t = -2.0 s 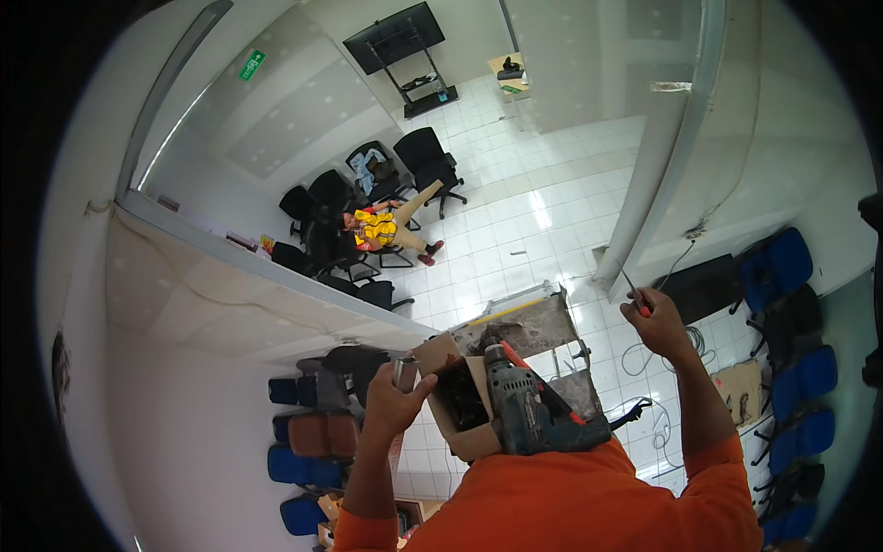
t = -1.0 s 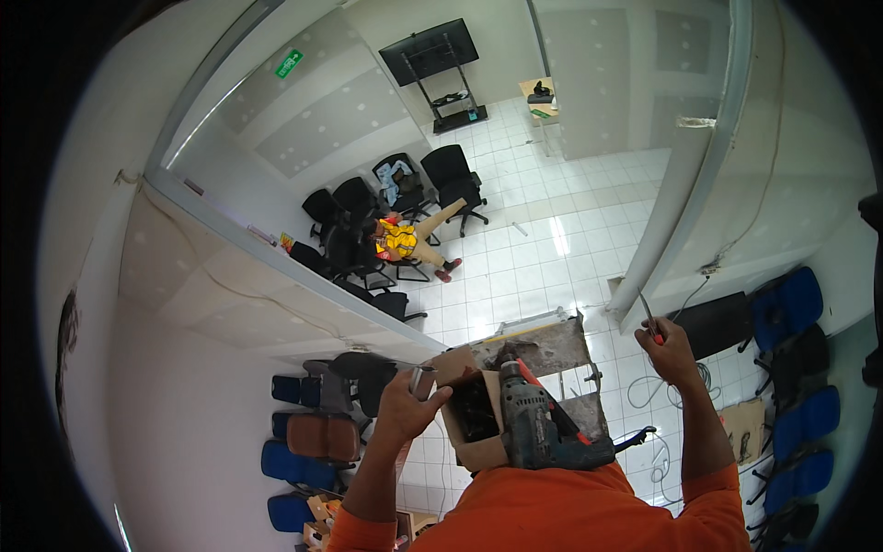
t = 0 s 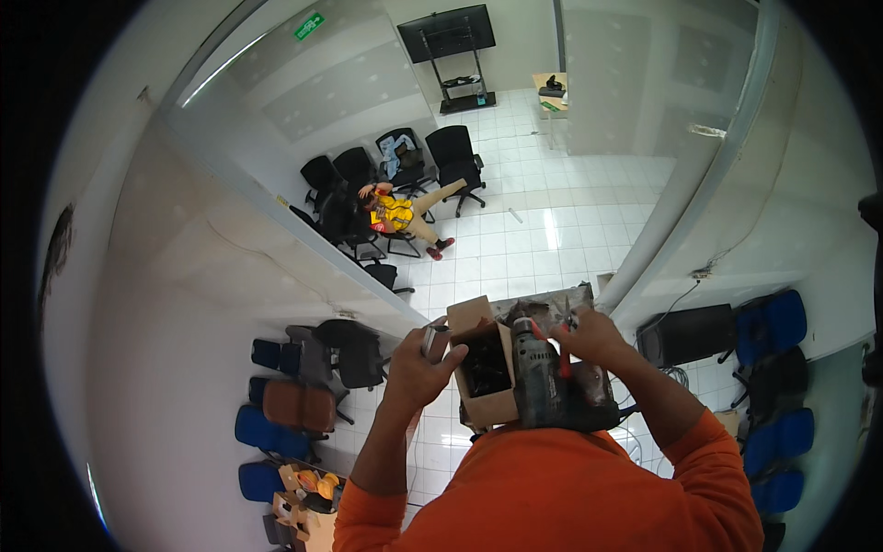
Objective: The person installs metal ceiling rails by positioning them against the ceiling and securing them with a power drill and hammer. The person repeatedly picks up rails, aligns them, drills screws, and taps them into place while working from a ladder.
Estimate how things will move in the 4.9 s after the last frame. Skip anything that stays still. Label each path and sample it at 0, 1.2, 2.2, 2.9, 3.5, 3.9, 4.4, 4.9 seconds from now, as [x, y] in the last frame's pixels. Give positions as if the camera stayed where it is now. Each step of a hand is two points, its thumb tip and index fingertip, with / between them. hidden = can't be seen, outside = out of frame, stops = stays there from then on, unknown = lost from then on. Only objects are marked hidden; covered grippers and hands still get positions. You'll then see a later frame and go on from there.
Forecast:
short metal ceiling rail: [433, 352] [365, 311] [327, 357] [313, 382] [353, 374] [372, 363] [398, 377] [399, 384]
red-handled tin snips: [567, 331] [561, 364] stops
small black screw: hidden hidden hidden hidden [463, 267] [475, 272] [478, 312] [485, 333]
left hand: [466, 349]/[443, 326] [406, 225]/[401, 250] [349, 374]/[313, 334] [329, 402]/[298, 382] [370, 392]/[339, 366] [380, 383]/[364, 356] [406, 387]/[399, 368] [411, 395]/[397, 373]
right hand: [553, 331]/[579, 321] [476, 380]/[469, 327] [453, 352]/[446, 345] [490, 352]/[493, 344] [470, 257]/[460, 256] [481, 269]/[466, 261] [483, 318]/[476, 308] [493, 336]/[486, 330]

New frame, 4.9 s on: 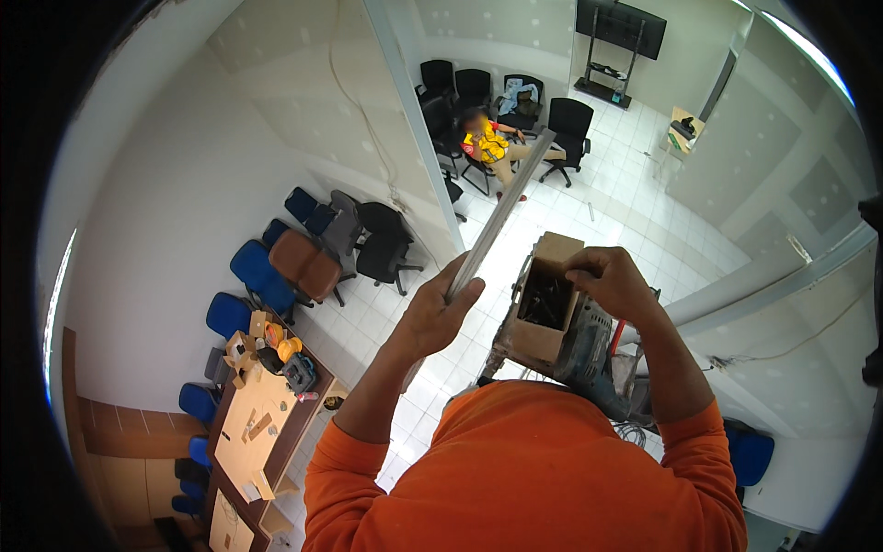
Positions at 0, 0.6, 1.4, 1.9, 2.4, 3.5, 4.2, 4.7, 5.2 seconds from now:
short metal ceiling rail: [469, 268] [482, 287] [579, 256] [560, 236] [527, 172] [557, 124] [634, 103] [585, 153] [649, 109]
corded power drill: [589, 352] [589, 352] [589, 352] [589, 352] [589, 340] [711, 325] [875, 290] hidden hidden
small black screw: [567, 270] [585, 274] [594, 275] hidden hidden hidden hidden hidden hidden
left hand: [479, 283]/[469, 259] [488, 303]/[476, 293] [588, 294]/[586, 272] [564, 275]/[567, 266] [559, 201]/[558, 195] [603, 159]/[595, 135] [675, 146]/[661, 127] [622, 191]/[609, 161] [695, 149]/[682, 118]
right hand: [573, 277]/[568, 269] [589, 278]/[586, 270] [599, 283]/[597, 271] [578, 357]/[613, 303] [561, 398]/[606, 338] [695, 375]/[723, 335] unknown

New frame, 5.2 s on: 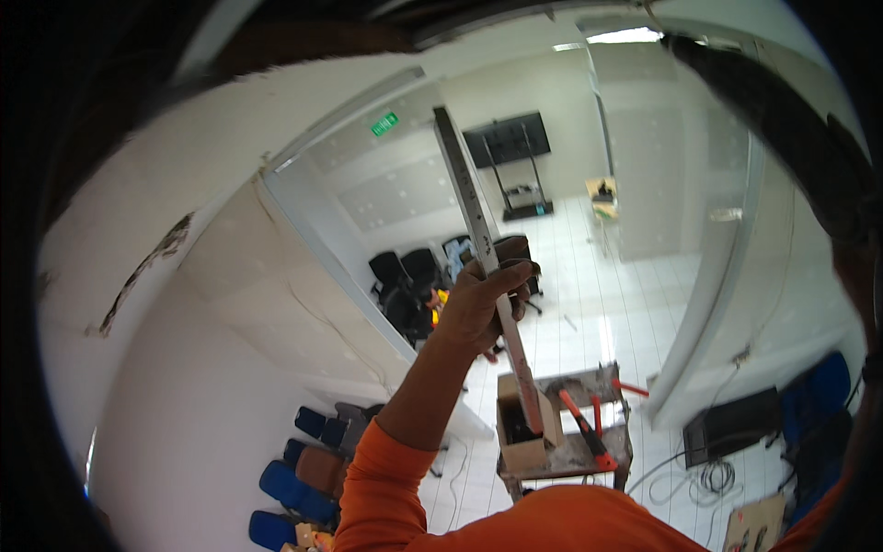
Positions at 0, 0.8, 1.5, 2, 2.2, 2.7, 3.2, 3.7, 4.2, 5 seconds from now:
short metal ceiling rail: [488, 262] [463, 216] [483, 210] [476, 201] [478, 195] [445, 173] [351, 135] [331, 48] [320, 52] [313, 55]
corded power drill: [786, 124] [689, 238] [693, 238] [670, 263] [663, 263] [684, 249] [703, 247] [718, 269] [722, 273] [704, 275]
small black screw: hidden [514, 201] [530, 195] [524, 196] [526, 188] [542, 152] [566, 132] [587, 156] [594, 163] [585, 182]
left hand: [525, 268]/[520, 244] [498, 203]/[488, 189] [518, 193]/[501, 180] [517, 194]/[501, 178] [521, 185]/[501, 170] [474, 149]/[444, 147] [414, 99]/[406, 72] [414, 49]/[404, 46] [394, 40]/[388, 41] [389, 39]/[379, 45]
right hand: [811, 166]/[826, 120] [707, 289]/[695, 254] [706, 292]/[693, 260] [665, 320]/[675, 269] [658, 318]/[662, 285] [686, 308]/[676, 274] [704, 302]/[690, 268] [711, 325]/[702, 293] [718, 326]/[708, 292] [701, 326]/[697, 301]

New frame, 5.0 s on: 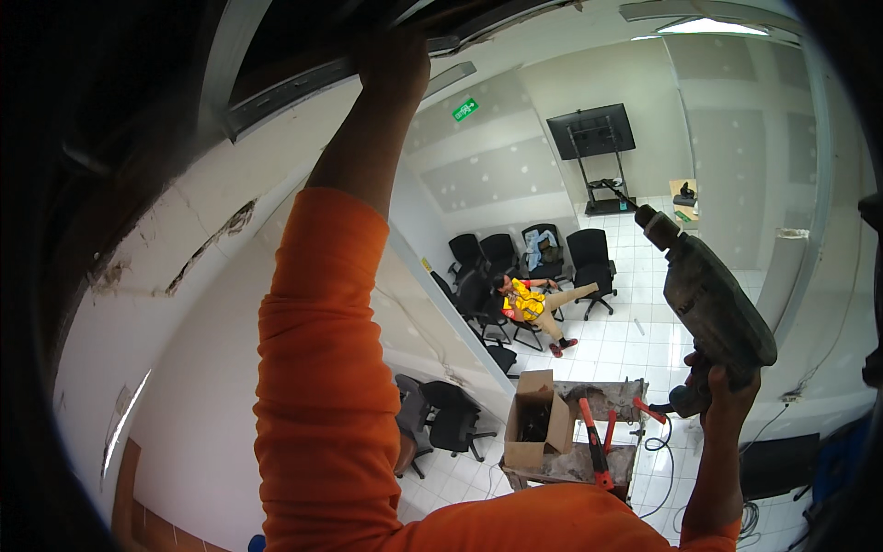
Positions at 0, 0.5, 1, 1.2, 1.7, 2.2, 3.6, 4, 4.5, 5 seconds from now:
corded power drill: [716, 306] [719, 313] [716, 302] [727, 289] [723, 137] [536, 23] [515, 35] [497, 35] stops
small black screw: [610, 186] [620, 195] [615, 189] [620, 170] [544, 54] hidden hidden hidden hidden hidden
left hand: [411, 47]/[404, 53] [417, 48]/[414, 50] [416, 52]/[412, 46] [417, 51]/[412, 41] [410, 42]/[405, 37] [412, 39]/[409, 40] [405, 35]/[400, 35] stops
right hand: [715, 364]/[725, 332] [715, 370]/[727, 339] [719, 355]/[727, 330] [728, 349]/[735, 318] [750, 216]/[758, 189] [528, 34]/[563, 21] [502, 33]/[525, 25] [494, 38]/[510, 25] [487, 31]/[503, 2] [470, 39]/[484, 8]

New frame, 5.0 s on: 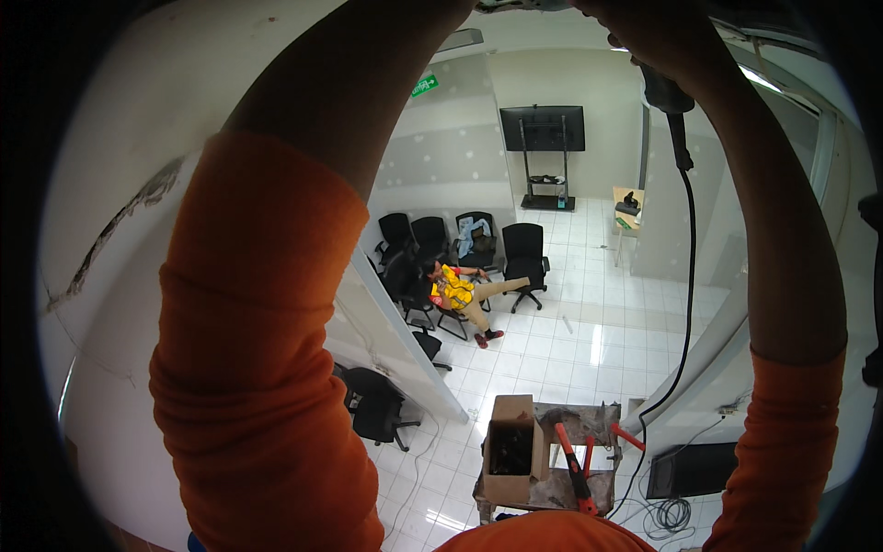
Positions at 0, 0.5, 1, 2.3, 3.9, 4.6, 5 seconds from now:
corded power drill: [600, 14] [595, 11] [579, 7] [677, 64] [813, 340] [785, 360] [788, 370]
left hand: outside outside outside outside [514, 147]/[538, 91] [503, 448]/[510, 442] [507, 450]/[513, 450]
right hand: outside outside outside [683, 107]/[685, 69] [820, 403]/[810, 346] [783, 436]/[766, 401] [778, 449]/[764, 410]

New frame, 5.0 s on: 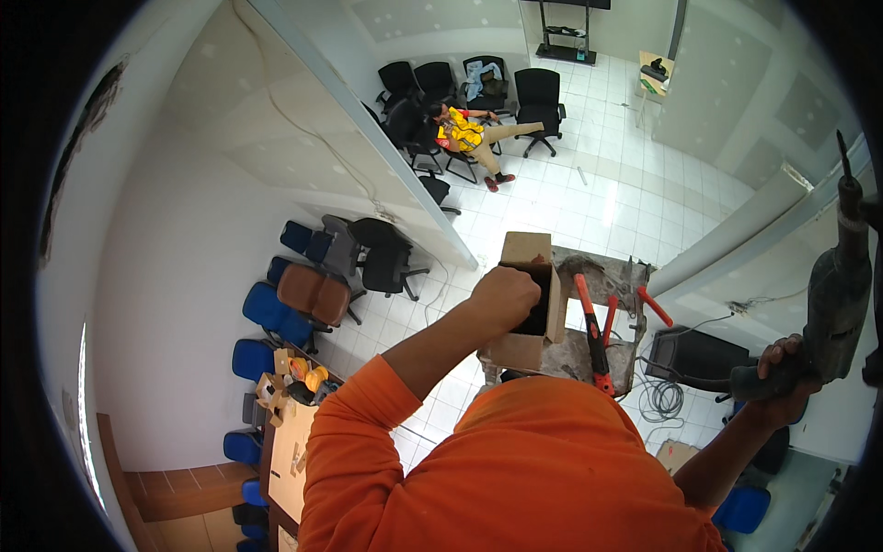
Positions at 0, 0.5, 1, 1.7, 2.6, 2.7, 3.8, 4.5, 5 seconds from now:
corded power drill: [836, 304] [804, 284] [757, 279] [744, 261] [797, 242] [807, 237] hidden hidden hidden
small black screw: hidden [522, 309] [531, 261] [552, 111] outside outside hidden hidden hidden
left hand: [517, 304]/[524, 305] [507, 319]/[521, 308] [521, 252]/[542, 240] [485, 77]/[532, 88] outside outside unknown
right hand: [809, 391]/[803, 335] [798, 370]/[780, 320] [774, 357]/[748, 305] [749, 347]/[762, 271] [784, 355]/[787, 273] [799, 357]/[799, 270] unknown

